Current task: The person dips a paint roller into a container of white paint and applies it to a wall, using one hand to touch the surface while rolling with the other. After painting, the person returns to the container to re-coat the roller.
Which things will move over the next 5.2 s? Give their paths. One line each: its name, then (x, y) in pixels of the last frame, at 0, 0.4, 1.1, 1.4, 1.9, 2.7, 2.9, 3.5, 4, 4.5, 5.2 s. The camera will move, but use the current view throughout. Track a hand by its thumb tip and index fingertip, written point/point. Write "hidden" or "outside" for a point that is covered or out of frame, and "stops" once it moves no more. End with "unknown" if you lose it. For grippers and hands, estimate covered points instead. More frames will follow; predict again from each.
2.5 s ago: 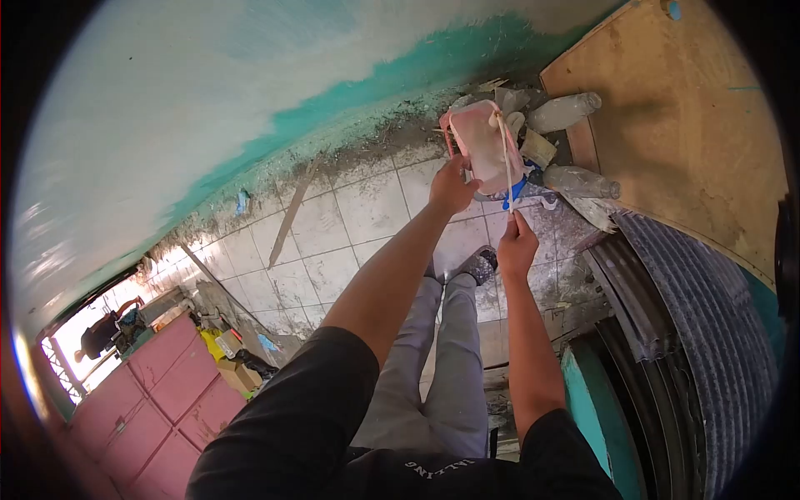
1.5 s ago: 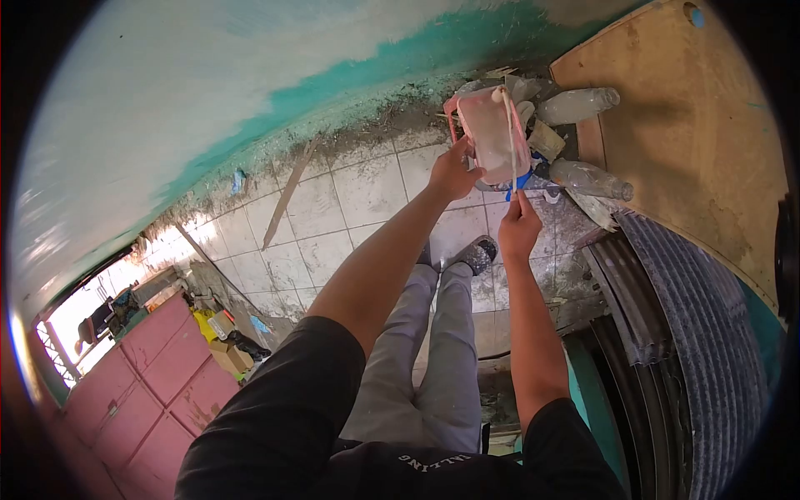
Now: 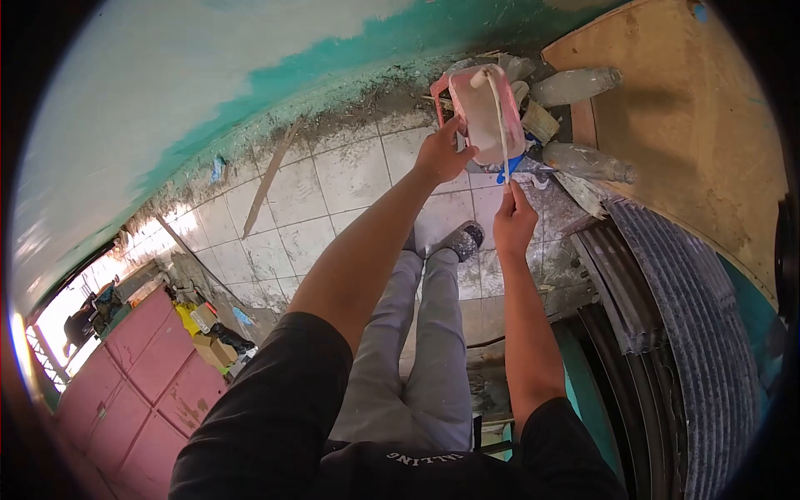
long paint roller with orange handle: (506, 162) (505, 187) (506, 190) (508, 170) (517, 216) (515, 205) (505, 197) (505, 193) (510, 190) (501, 197) (509, 211)
right hand: (507, 191)/(509, 183) (512, 214)/(514, 207) (512, 215)/(515, 207) (509, 201)/(512, 192) (513, 246)/(518, 238) (511, 231)/(511, 226) (506, 225)/(507, 221) (500, 217)/(501, 216) (510, 213)/(510, 211) (503, 224)/(502, 220) (511, 233)/(511, 231)

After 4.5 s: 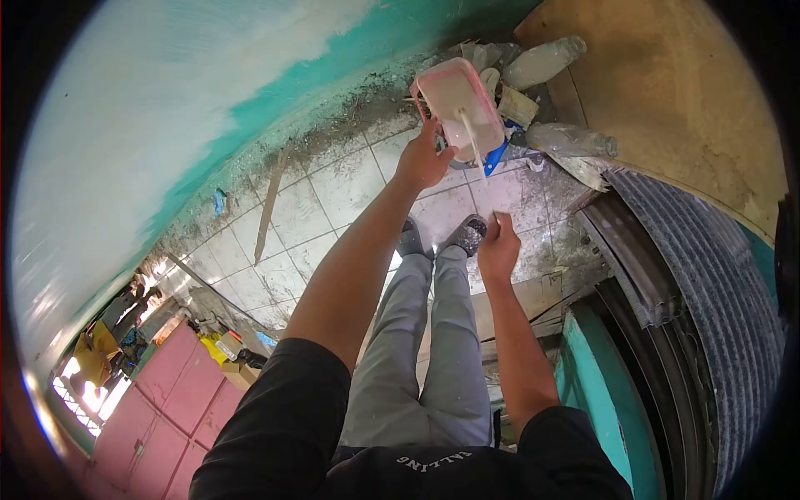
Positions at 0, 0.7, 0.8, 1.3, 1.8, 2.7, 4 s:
long paint roller with orange handle: (488, 191) (498, 203) (504, 198) (503, 206) (511, 205) (500, 197) (500, 175)
right hand: (494, 218)/(493, 214) (503, 226)/(503, 224) (508, 225)/(507, 224) (508, 235)/(508, 235) (517, 233)/(517, 230) (503, 224)/(504, 219) (504, 203)/(507, 196)

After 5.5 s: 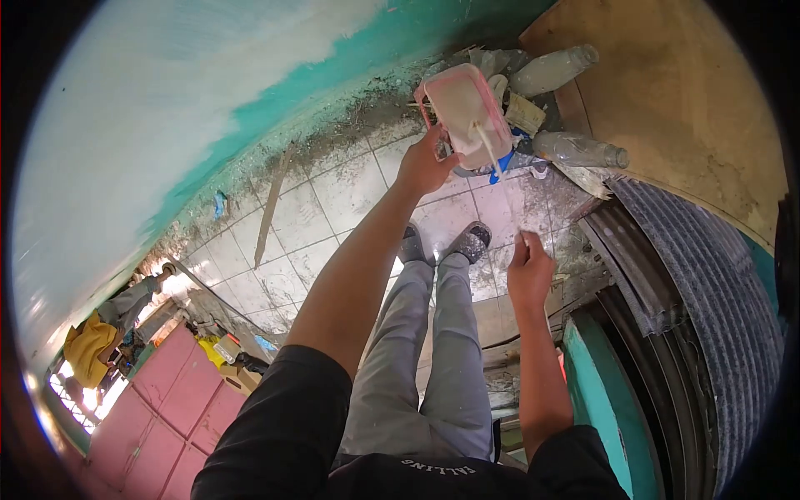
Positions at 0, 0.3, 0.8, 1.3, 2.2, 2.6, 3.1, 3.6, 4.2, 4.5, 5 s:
long paint roller with orange handle: (514, 210) (528, 211) (525, 219) (499, 214) (517, 220) (501, 176) (510, 212) (512, 189) (482, 158) (513, 210) (490, 166)
right hand: (520, 241)/(519, 234) (539, 241)/(541, 233) (530, 248)/(531, 242) (505, 240)/(505, 236) (526, 252)/(526, 248) (506, 205)/(506, 202) (515, 240)/(516, 236) (518, 218)/(519, 212) (489, 187)/(489, 181) (518, 236)/(518, 231) (499, 193)/(499, 190)

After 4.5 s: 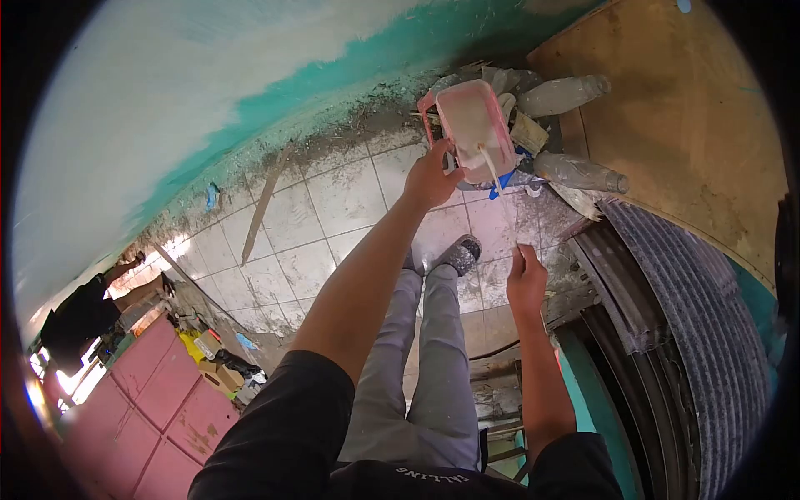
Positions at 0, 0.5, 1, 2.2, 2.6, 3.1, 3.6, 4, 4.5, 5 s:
long paint roller with orange handle: (511, 226) (493, 181) (519, 206) (513, 215) (488, 174) (507, 182) (500, 203) (510, 181) (526, 229) (503, 228)
right hand: (515, 252)/(515, 247) (500, 209)/(500, 206) (522, 233)/(522, 228) (514, 241)/(514, 237) (489, 200)/(490, 194) (506, 208)/(509, 200) (502, 232)/(505, 224) (511, 209)/(513, 201) (527, 259)/(530, 251) (507, 256)/(510, 248)

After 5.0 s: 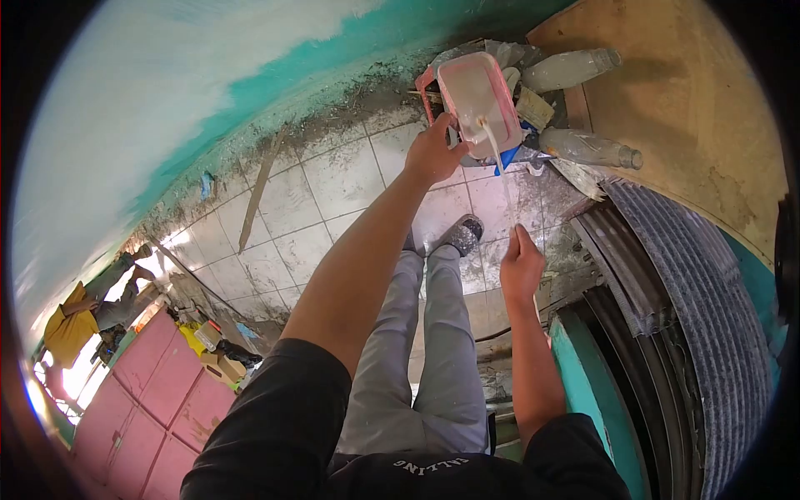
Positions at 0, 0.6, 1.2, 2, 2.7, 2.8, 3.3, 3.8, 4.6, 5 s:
pink plastic paint container: (480, 106) (480, 106) (480, 105) (477, 117) (477, 137) (477, 136) (466, 130) stops
long paint roller with orange handle: (510, 205) (506, 167) (532, 175) (523, 210) (510, 219) (509, 216) (504, 198) (502, 181) (500, 183) (505, 188)
left hand: (468, 148)/(453, 124) (469, 148)/(454, 123) (470, 148)/(454, 122) (442, 145)/(435, 125) (432, 120)/(436, 111) (433, 117)/(432, 104) (409, 132)/(400, 123) (419, 144)/(412, 126) (424, 138)/(412, 122) (426, 136)/(413, 122)
right hand: (515, 233)/(518, 226) (510, 198)/(512, 189) (535, 202)/(538, 193) (528, 237)/(529, 230) (511, 245)/(507, 248) (510, 242)/(506, 243) (504, 220)/(499, 220) (499, 202)/(494, 208) (493, 204)/(484, 210) (499, 207)/(492, 216)

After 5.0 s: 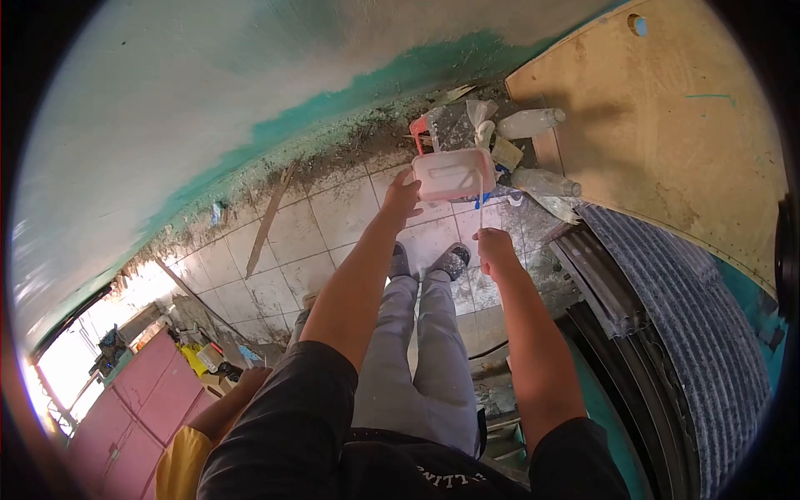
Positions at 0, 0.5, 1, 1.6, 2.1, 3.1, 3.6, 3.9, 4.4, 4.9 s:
right hand: (477, 233)/(472, 240) (470, 226)/(465, 232) (470, 224)/(463, 232) (470, 237)/(463, 243) (478, 243)/(475, 251) (469, 224)/(463, 232) (470, 226)/(461, 231) stops

